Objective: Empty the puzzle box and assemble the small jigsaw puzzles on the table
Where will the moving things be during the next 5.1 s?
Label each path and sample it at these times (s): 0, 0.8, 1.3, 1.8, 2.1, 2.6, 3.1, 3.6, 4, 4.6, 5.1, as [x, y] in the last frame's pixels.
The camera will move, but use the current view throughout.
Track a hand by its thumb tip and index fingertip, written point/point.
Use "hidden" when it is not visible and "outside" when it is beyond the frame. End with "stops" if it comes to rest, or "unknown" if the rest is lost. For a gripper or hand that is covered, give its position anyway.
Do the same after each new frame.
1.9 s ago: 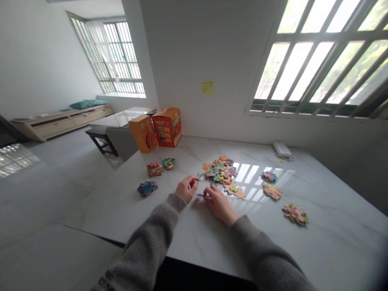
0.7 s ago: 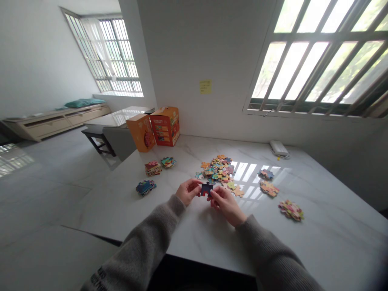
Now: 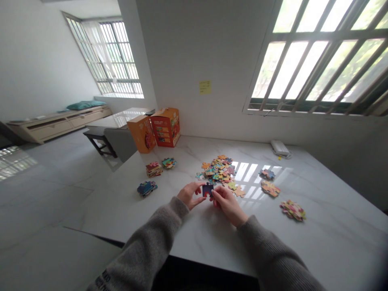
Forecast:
dark blue puzzle piece: [207, 190] [142, 186] [146, 187] stops
teal and white puzzle piece: [201, 176] [201, 176] [201, 176] [201, 176] [197, 180] [212, 195] [212, 183] [210, 183] [210, 184] [212, 190] [206, 180]
left hand: [206, 198]/[206, 185] [143, 190]/[135, 185] [146, 191]/[140, 184] [187, 199]/[189, 197] [194, 183]/[198, 179] [205, 194]/[207, 187] [210, 187]/[209, 177] [206, 182]/[207, 176] [208, 184]/[201, 184] [212, 198]/[212, 183] [203, 187]/[201, 175]
right hand: [212, 190]/[213, 195] [211, 195]/[209, 193] [215, 189]/[210, 187] [201, 188]/[197, 186] [203, 186]/[199, 182] [211, 189]/[213, 192] [218, 184]/[219, 188] [216, 187]/[215, 185] [219, 183]/[218, 181] [216, 186]/[217, 185] [219, 184]/[217, 181]

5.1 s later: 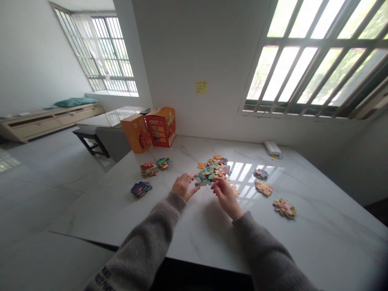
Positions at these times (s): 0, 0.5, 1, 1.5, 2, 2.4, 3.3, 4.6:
teal and white puzzle piece: [202, 180] [203, 182] [203, 184] [203, 185] [162, 162] [163, 163] [145, 179] [141, 187]
left hand: [199, 187]/[196, 175] [199, 188]/[198, 176] [202, 192]/[201, 179] [199, 192]/[201, 180] [165, 164]/[162, 156] [163, 165]/[162, 157] [147, 185]/[148, 175] [185, 188]/[186, 184]
right hand: [215, 184]/[213, 181] [210, 188]/[209, 181] [210, 192]/[208, 179] [211, 191]/[208, 180] [211, 190]/[208, 180] [212, 191]/[207, 180] [209, 193]/[205, 182] [221, 185]/[216, 179]

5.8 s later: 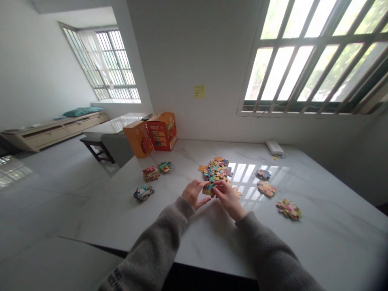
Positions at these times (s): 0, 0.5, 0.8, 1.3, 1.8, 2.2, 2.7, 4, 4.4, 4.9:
teal and green puzzle piece: [209, 189] [156, 187] [144, 189] stops
orange-red puzzle piece: [202, 168] [202, 168] [202, 168] [202, 168] [202, 168] [200, 168] [194, 170] [199, 189] [211, 188] [235, 175]
left hand: [209, 197]/[208, 183] [159, 192]/[153, 188] [141, 191]/[136, 191] [147, 193]/[144, 192] [194, 193]/[197, 193] [190, 193]/[194, 193] [191, 183]/[193, 183] [199, 193]/[197, 185] [196, 190]/[196, 188] [196, 191]/[197, 190]
right hand: [212, 187]/[213, 186] [207, 195]/[204, 191] [213, 190]/[210, 185] [227, 183]/[223, 181] [220, 168]/[217, 164] [200, 171]/[200, 167] [198, 173]/[195, 173] [203, 198]/[202, 195] [216, 194]/[214, 185] [238, 180]/[239, 178]

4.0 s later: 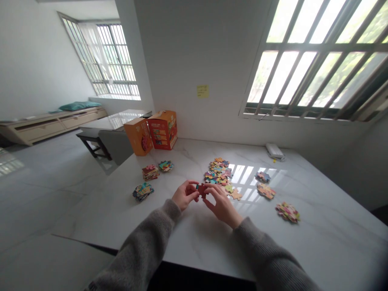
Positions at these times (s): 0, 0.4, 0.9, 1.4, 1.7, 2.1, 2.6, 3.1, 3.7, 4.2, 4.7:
orange-red puzzle piece: [202, 190] [214, 189] [238, 177] [264, 175] [262, 174] [262, 174] [262, 174] [262, 174] [262, 174] [262, 174] hidden
purple puzzle piece: hidden hidden hidden hidden hidden [215, 162] [210, 165] [200, 187] [199, 192] [208, 185] [266, 175]
left hand: [201, 193]/[198, 185] [198, 191]/[198, 188] [198, 191]/[198, 191] [199, 193]/[201, 192] [199, 193]/[200, 192] [199, 193]/[201, 192] [197, 192]/[198, 186] [197, 188]/[198, 183] [196, 186]/[197, 186] [197, 190]/[197, 180] [199, 194]/[201, 191]
right hand: [205, 199]/[204, 196] [217, 195]/[216, 186] [240, 182]/[240, 180] [262, 176]/[264, 177] [229, 168]/[229, 165] [214, 162]/[216, 161] [214, 163]/[214, 170] [206, 188]/[209, 196] [206, 199]/[203, 193] [215, 190]/[213, 187] [265, 176]/[268, 176]

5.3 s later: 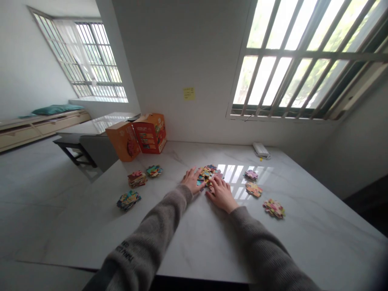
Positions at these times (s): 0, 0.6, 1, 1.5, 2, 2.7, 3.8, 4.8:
red and cream puzzle piece: hidden [213, 182] [214, 184] [206, 177] [206, 182] [203, 184] [238, 193] [273, 206]
left hand: [205, 183]/[202, 169] [194, 184]/[196, 180] [194, 184]/[196, 178] [204, 182]/[203, 176] [204, 184]/[203, 178] [200, 179]/[200, 175] [203, 185]/[205, 184] [198, 186]/[201, 185]
right hand: [208, 192]/[208, 181] [212, 187]/[212, 184] [210, 189]/[212, 173] [212, 183]/[212, 174] [213, 182]/[213, 184] [208, 186]/[210, 191] [238, 199]/[237, 191] [224, 196]/[223, 189]

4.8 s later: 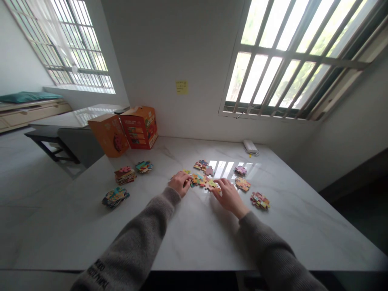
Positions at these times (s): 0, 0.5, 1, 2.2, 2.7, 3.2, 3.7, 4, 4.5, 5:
yellow-green puzzle piece: [212, 184] [211, 182] [197, 178] [226, 188] [263, 200] [259, 198] stops
orange and black puzzle piece: [215, 190] [215, 190] [215, 190] [215, 190] [215, 190] [213, 189] [203, 183] [200, 180] [204, 184] [203, 185]
left hand: [189, 182]/[192, 180] [193, 185]/[196, 184] [195, 178]/[198, 179] [195, 181]/[197, 180] [187, 176]/[189, 174] [193, 187]/[197, 187] [203, 189]/[205, 183] [200, 182]/[199, 176] [202, 193]/[203, 175] [201, 193]/[202, 180]
right hand: [214, 191]/[213, 184] [214, 182]/[214, 182] [200, 190]/[195, 184] [226, 194]/[228, 190] [258, 198]/[262, 198] [212, 191]/[218, 189] [208, 187]/[206, 185] [208, 190]/[204, 188] [210, 183]/[211, 191] [208, 185]/[209, 193]

